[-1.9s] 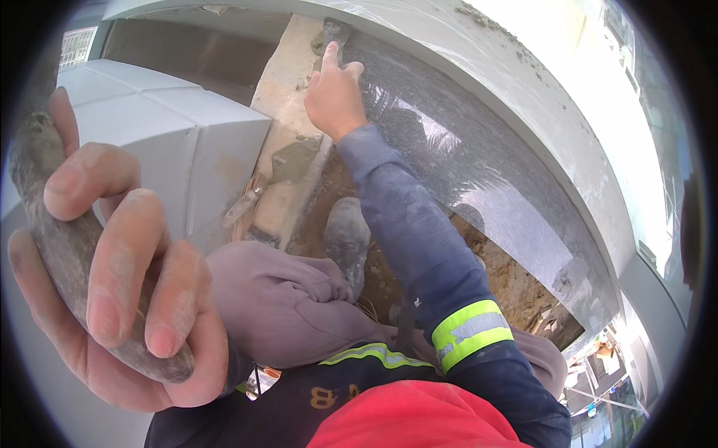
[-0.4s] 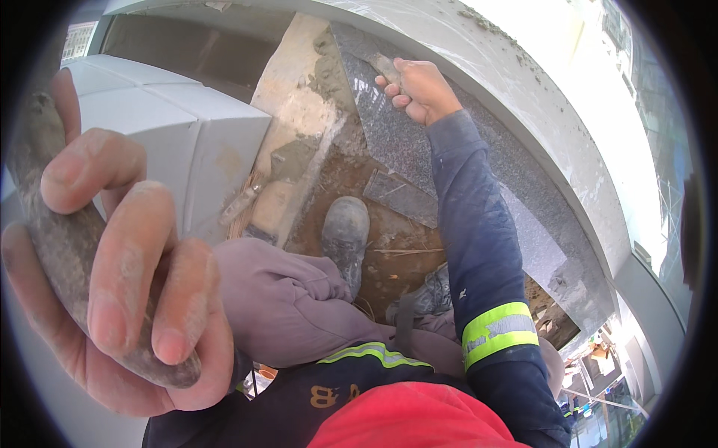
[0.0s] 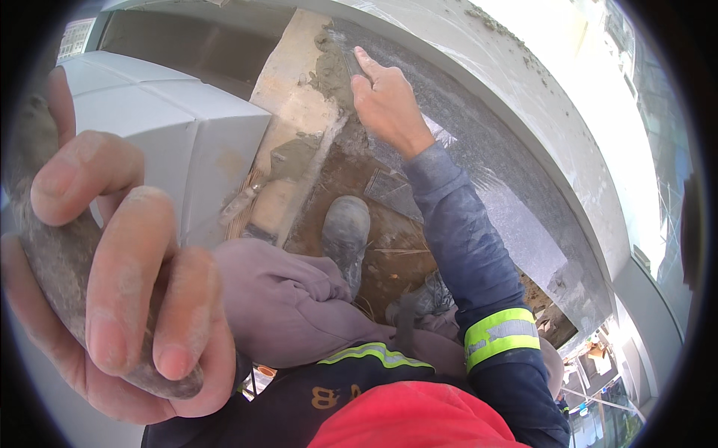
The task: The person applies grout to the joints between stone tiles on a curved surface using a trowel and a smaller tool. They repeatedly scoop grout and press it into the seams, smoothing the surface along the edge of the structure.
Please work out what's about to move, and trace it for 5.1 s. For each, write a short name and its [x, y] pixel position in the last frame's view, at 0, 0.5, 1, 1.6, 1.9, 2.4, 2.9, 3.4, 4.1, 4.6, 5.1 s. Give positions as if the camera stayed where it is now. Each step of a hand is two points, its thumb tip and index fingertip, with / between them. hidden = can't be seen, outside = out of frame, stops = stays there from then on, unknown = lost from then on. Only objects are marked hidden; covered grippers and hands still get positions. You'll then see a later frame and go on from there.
wide-blade scraper with wooden handle: [31, 140] [44, 102] [65, 69] [54, 101] [55, 93] [48, 109] [48, 106] [50, 103] [52, 106] [37, 133] [37, 136]
narrow putty knife: [355, 65] [338, 47] [338, 49] [338, 44] [340, 49] [371, 46] [345, 38] [344, 38] [334, 43] [381, 83] [361, 48]
left hand: [23, 242]/[87, 90] [26, 199]/[99, 68] [29, 177]/[119, 42] [31, 211]/[112, 55] [27, 193]/[112, 40] [22, 221]/[110, 48] [18, 218]/[106, 50] [23, 215]/[113, 48] [27, 217]/[118, 47] [24, 244]/[96, 73] [21, 253]/[97, 65]
right hand: [358, 78]/[362, 51] [319, 80]/[337, 47] [325, 85]/[341, 48] [323, 77]/[339, 46] [326, 81]/[343, 51] [368, 66]/[378, 46] [341, 44]/[355, 31] [341, 47]/[357, 32] [316, 70]/[339, 44] [390, 96]/[384, 89] [375, 52]/[367, 58]

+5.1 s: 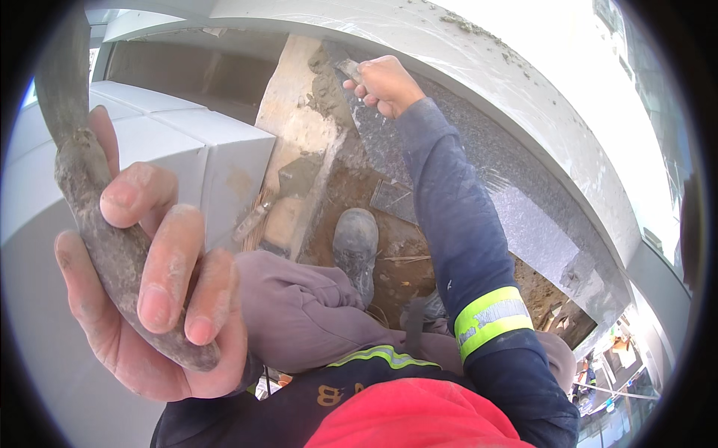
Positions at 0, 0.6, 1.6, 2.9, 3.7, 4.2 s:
wide-blade scraper with wooden handle: [81, 160] [84, 142] [175, 17] [671, 278] [668, 249] [657, 301]
narrow putty knife: [348, 68] [396, 96] [480, 101] hidden [650, 272] [657, 316]
left hand: [68, 241]/[122, 110] [66, 234]/[126, 104] [123, 58]/[216, 4] [664, 307]/[664, 250] [660, 279]/[657, 231] [652, 319]/[655, 275]
right hand: [361, 70]/[355, 77] [411, 97]/[397, 98] [511, 125]/[498, 77] unknown

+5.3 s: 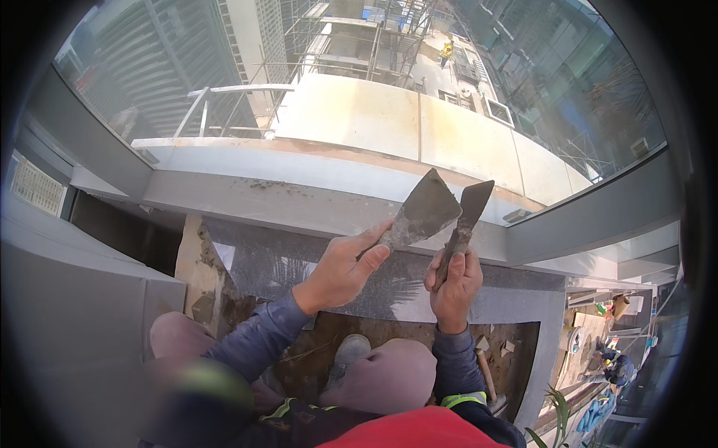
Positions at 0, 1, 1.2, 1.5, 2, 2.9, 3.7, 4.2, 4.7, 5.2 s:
wide-blade scraper with wooden handle: [398, 233] [417, 261] [409, 239] [409, 244] [379, 236] [205, 210] [112, 231] [96, 232] [108, 230] [111, 218]
narrow putty knife: [461, 233] [460, 217] [440, 245] [440, 250] [457, 266] [373, 282] [293, 260] [256, 252] stops
left hand: [389, 254]/[388, 228] [402, 274]/[402, 244] [399, 261]/[393, 234] [398, 261]/[396, 234] [387, 255]/[375, 233] [223, 221]/[208, 200] [94, 219]/[100, 214] [90, 235]/[99, 221] [103, 226]/[113, 212] [103, 223]/[119, 208]
right hand: [462, 253]/[446, 249] [432, 255]/[451, 228] [426, 259]/[442, 233] [421, 264]/[435, 239] [469, 283]/[455, 260] [387, 288]/[377, 268] [300, 277]/[295, 253] [252, 273]/[255, 251] stops

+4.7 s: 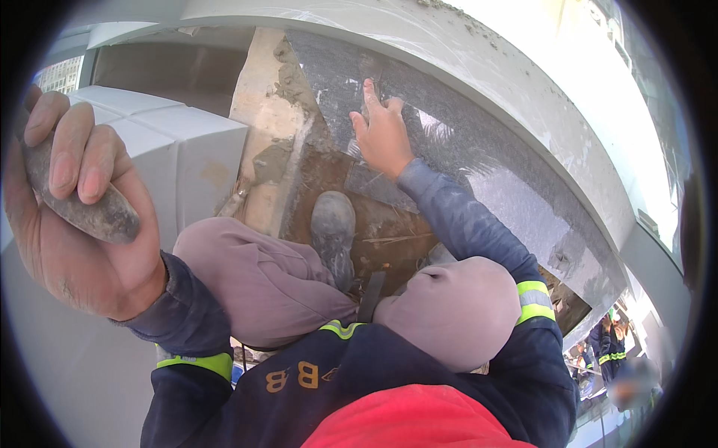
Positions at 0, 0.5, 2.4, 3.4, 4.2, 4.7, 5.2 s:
wide-blade scraper with wooden handle: [34, 146] hidden [30, 127] [24, 153] [67, 106] [36, 126] [43, 127]
narrow putty knife: [370, 85] [374, 89] [381, 94] [405, 100] [403, 106] [391, 103] [313, 58]
right hand: [358, 117]/[372, 85] [363, 122]/[373, 87] [372, 125]/[385, 94] [395, 130]/[408, 97] [395, 130]/[405, 96] [408, 128]/[402, 87] [318, 70]/[313, 48]

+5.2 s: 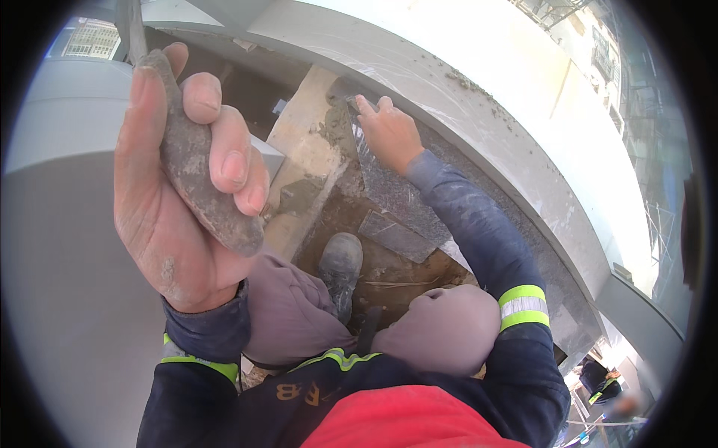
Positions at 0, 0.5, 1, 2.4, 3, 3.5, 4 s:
wide-blade scraper with wooden handle: [155, 69] [180, 48] [240, 22] [286, 57] [352, 58] [373, 65] [414, 89]
narrow putty knife: [361, 109] [394, 120] [454, 161] [551, 264] [551, 295] [550, 270] [548, 254]
left hand: [127, 100]/[198, 40] [149, 76]/[225, 28] [195, 43]/[284, 7] [290, 53]/[307, 12] [366, 42]/[366, 21] [394, 57]/[394, 25] [440, 78]/[439, 42]
right hand: [364, 121]/[363, 99] [411, 138]/[405, 124] [461, 176]/[459, 156] [550, 281]/[554, 263] [548, 308]/[559, 291] [547, 277]/[555, 274] [546, 266]/[554, 260]

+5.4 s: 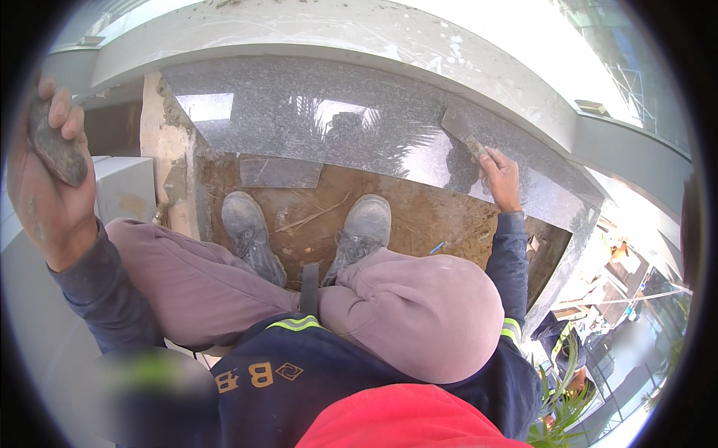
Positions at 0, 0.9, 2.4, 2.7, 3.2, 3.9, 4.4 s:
wide-blade scraper with wooden handle: [40, 114] [30, 140] [179, 63] [254, 57] [408, 33] [420, 45] [528, 102]
narrow putty knife: [472, 144] [302, 76] [507, 218] [515, 218] [519, 200] [535, 268] [543, 236]
right hand: [482, 154]/[478, 151] [308, 74]/[327, 89] [509, 225]/[499, 230] [518, 229]/[510, 228] [530, 211]/[526, 223] [544, 272]/[535, 273] [545, 246]/[543, 238]

